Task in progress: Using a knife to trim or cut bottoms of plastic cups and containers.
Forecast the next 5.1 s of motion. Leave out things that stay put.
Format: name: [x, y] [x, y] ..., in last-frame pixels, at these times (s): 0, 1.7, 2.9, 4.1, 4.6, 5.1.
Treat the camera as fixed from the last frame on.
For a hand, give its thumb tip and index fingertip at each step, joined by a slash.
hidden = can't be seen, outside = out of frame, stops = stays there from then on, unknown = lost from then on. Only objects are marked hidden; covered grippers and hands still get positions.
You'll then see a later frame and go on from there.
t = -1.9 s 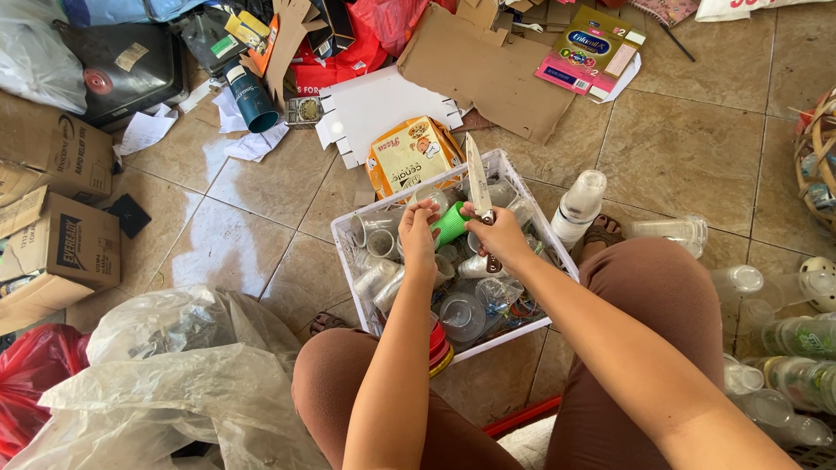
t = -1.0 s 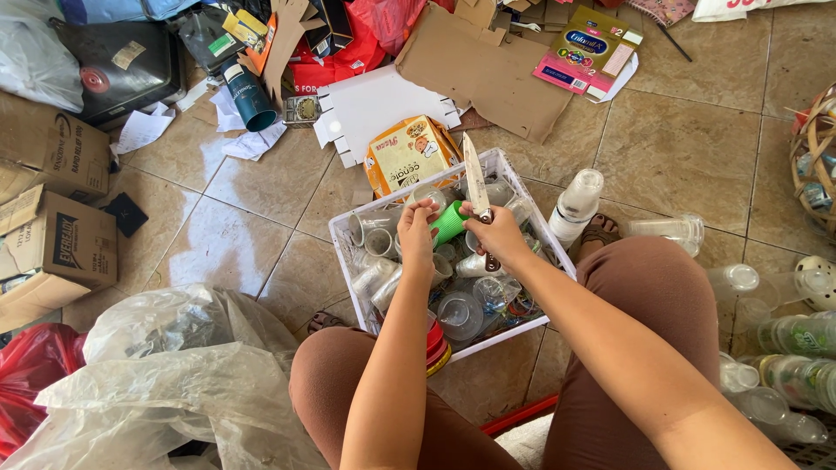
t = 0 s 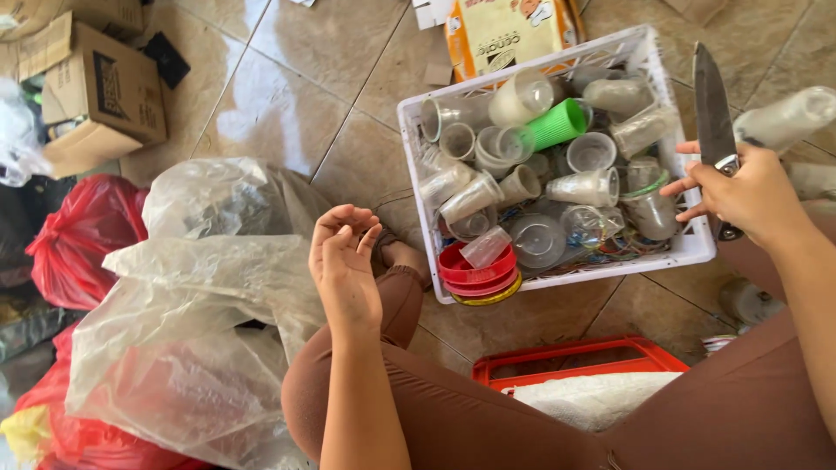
kitchen knife: [717, 137] [706, 154] [603, 168] [619, 183] [604, 182] [697, 143]
crumpled clear plastic cup: [592, 226] [592, 226] [592, 226] [557, 237] [579, 238] [498, 214]
right hand: [692, 168]/[680, 151] [695, 196]/[713, 209] [590, 194]/[587, 188] [601, 220]/[596, 218] [630, 240]/[625, 246] [658, 192]/[640, 174]

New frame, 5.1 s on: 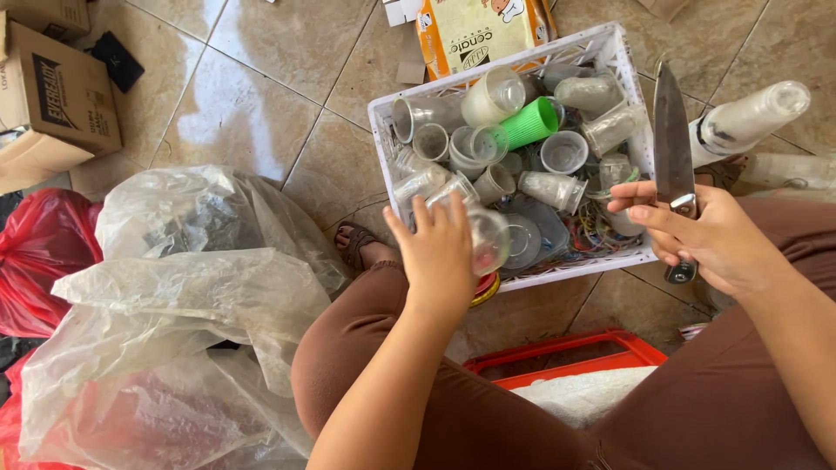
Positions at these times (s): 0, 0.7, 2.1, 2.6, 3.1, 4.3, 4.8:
kitchen knife: [674, 170] [714, 166] [741, 148] [743, 146] [727, 144] [620, 191] [575, 150]
crumpled clear plastic cup: [481, 239] [624, 217] [626, 189] [569, 154] stops
left hand: [463, 251]/[449, 185] [613, 259]/[617, 148] [532, 243]/[498, 183] [458, 201]/[415, 149] [338, 358]/[362, 287] [319, 394]/[330, 371] [461, 337]/[471, 319]
right hand: [638, 219]/[620, 198] [661, 236]/[663, 205] [672, 195]/[680, 182] [677, 178]/[685, 154] [659, 188]/[658, 170] [591, 209]/[597, 205] [573, 186]/[573, 184]

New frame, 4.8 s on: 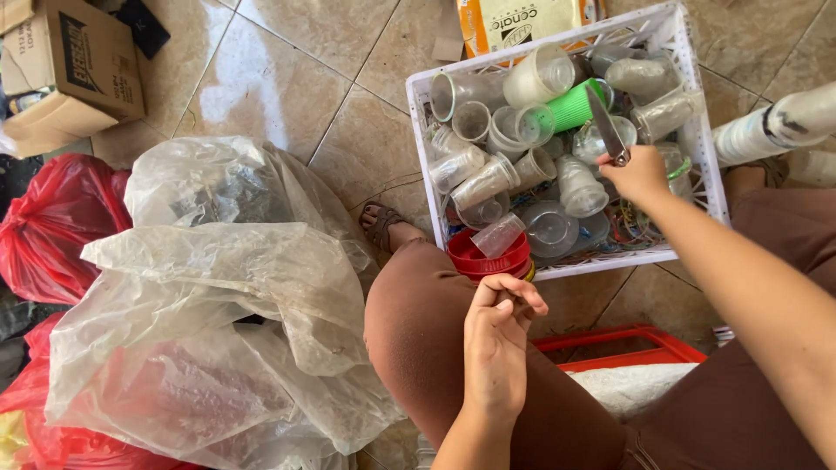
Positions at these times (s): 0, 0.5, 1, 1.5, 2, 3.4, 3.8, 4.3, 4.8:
kitchen knife: [610, 133] [595, 191] [597, 132] [709, 88] [757, 85] [730, 99] [775, 74] outside outside
clear plastic cup: [580, 187] [578, 191] [586, 173] [757, 144] [833, 72] [782, 157] [782, 176] [753, 142] [748, 121]
clear plastic cup: hidden hidden hidden [681, 140] [679, 133] [679, 168] [705, 167] [765, 115] [732, 126]
left hand: [504, 307]/[516, 289] [499, 302]/[514, 284] [520, 300]/[536, 276] [701, 211]/[639, 92] [699, 179]/[660, 90] [726, 184]/[656, 125] [699, 168]/[678, 145] [653, 201]/[623, 130] [642, 197]/[631, 117]
right hand: [606, 171]/[605, 168] [595, 204]/[601, 199] [604, 170]/[600, 164] [694, 135]/[667, 120] [726, 151]/[705, 117] [715, 166]/[689, 142] [776, 153]/[721, 130] outside/[811, 66] [777, 160]/[784, 62]

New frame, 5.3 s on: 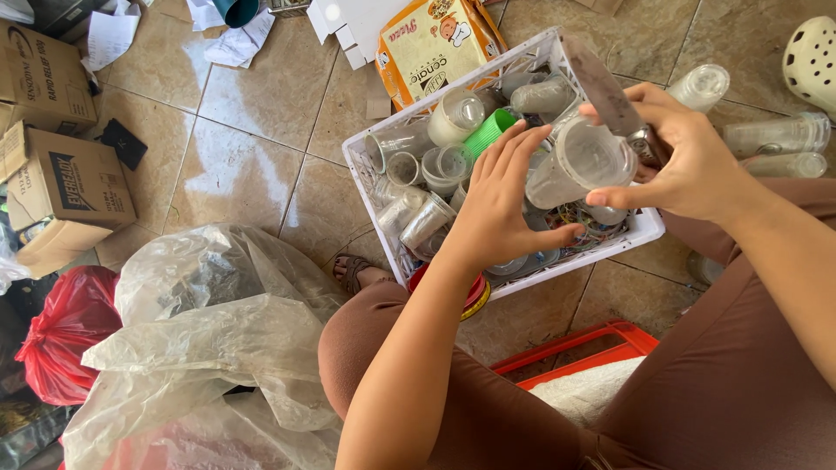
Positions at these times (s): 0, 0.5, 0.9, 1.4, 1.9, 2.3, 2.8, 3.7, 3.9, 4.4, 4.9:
kitchen knife: [617, 107] [591, 136] [585, 133] [586, 128] [621, 138] [602, 147] [587, 149] [584, 151] [584, 154] [583, 157] [625, 198]
clear plastic cup: [558, 178] [552, 195] [549, 195] [546, 190] [508, 158] [482, 145] [479, 140] [477, 141] [475, 142] [471, 145] [478, 148]
clear plastic cup: [588, 158] [574, 181] [567, 183] [559, 180] [514, 148] [475, 131] stops
left hand: [578, 230]/[547, 129] [573, 233]/[558, 133] [570, 232]/[560, 142] [569, 224]/[551, 144] [532, 194]/[495, 103] [505, 172]/[461, 92] [500, 163]/[456, 90] [502, 168]/[460, 94] [497, 170]/[457, 94] [497, 168]/[456, 95] [523, 168]/[478, 109]
right hand: [599, 207]/[588, 121] [585, 230]/[561, 147] [585, 233]/[566, 148] [594, 198]/[577, 143] [639, 138]/[627, 158] [634, 147]/[611, 163] [624, 153]/[606, 170] [625, 154]/[604, 169] [626, 155]/[611, 179] [624, 160]/[605, 176] [611, 182]/[625, 206]

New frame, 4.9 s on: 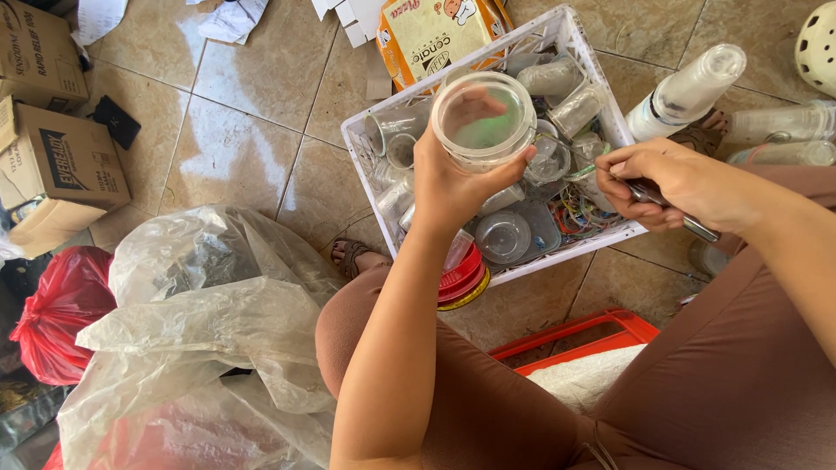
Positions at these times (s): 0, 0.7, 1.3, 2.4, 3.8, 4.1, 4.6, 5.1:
kitchen knife: [634, 189] [635, 145] [649, 129] [696, 115] [648, 100] [635, 103] [617, 114] [607, 105]
clear plastic cup: [483, 136] [483, 147] [488, 167] hidden [498, 147] hidden hidden hidden
clear plastic cup: [483, 117] [507, 93] [514, 166] [565, 159] [556, 124] [535, 120] [513, 107] [496, 104]
left hand: [530, 158]/[485, 95] [504, 174]/[462, 117] [558, 175]/[517, 109] [566, 196]/[517, 90] [535, 146]/[563, 138] [509, 137]/[544, 135] [493, 122]/[525, 115] [477, 125]/[501, 106]
right hand: [620, 173]/[634, 198] [634, 140]/[650, 169] [659, 97]/[628, 146] [633, 172]/[636, 164] [639, 163]/[616, 134] [656, 103]/[633, 129] [638, 122]/[616, 141] [613, 101]/[582, 68]

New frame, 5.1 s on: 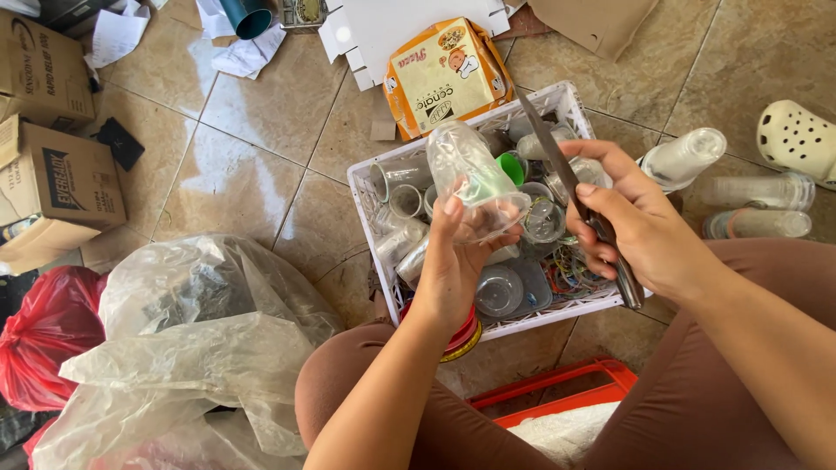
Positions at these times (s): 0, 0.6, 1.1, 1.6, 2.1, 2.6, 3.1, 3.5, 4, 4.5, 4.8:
kitchen knife: [576, 193] [550, 220] [553, 214] [550, 222] [563, 209] [554, 210] [551, 218] [555, 210] [550, 218] [549, 216] [553, 212]
clear plastic cup: [474, 181] [468, 175] [463, 172] [461, 165] [498, 179] [483, 175] [463, 169] [481, 179] [459, 164] [460, 171] [483, 178]
left hand: [454, 205]/[481, 178] [463, 227]/[458, 164] [464, 229]/[448, 163] [466, 219]/[450, 161] [510, 234]/[478, 171] [497, 226]/[461, 168] [489, 218]/[445, 166] [510, 229]/[462, 167] [487, 211]/[442, 161] [493, 213]/[447, 165] [511, 225]/[461, 169]
right hand: [580, 191]/[555, 157] [562, 229]/[530, 171] [566, 222]/[537, 161] [563, 224]/[531, 167] [570, 209]/[541, 153] [564, 213]/[535, 156] [562, 217]/[531, 161] [567, 212]/[536, 158] [563, 220]/[530, 164] [564, 220]/[532, 166] [566, 214]/[534, 160]

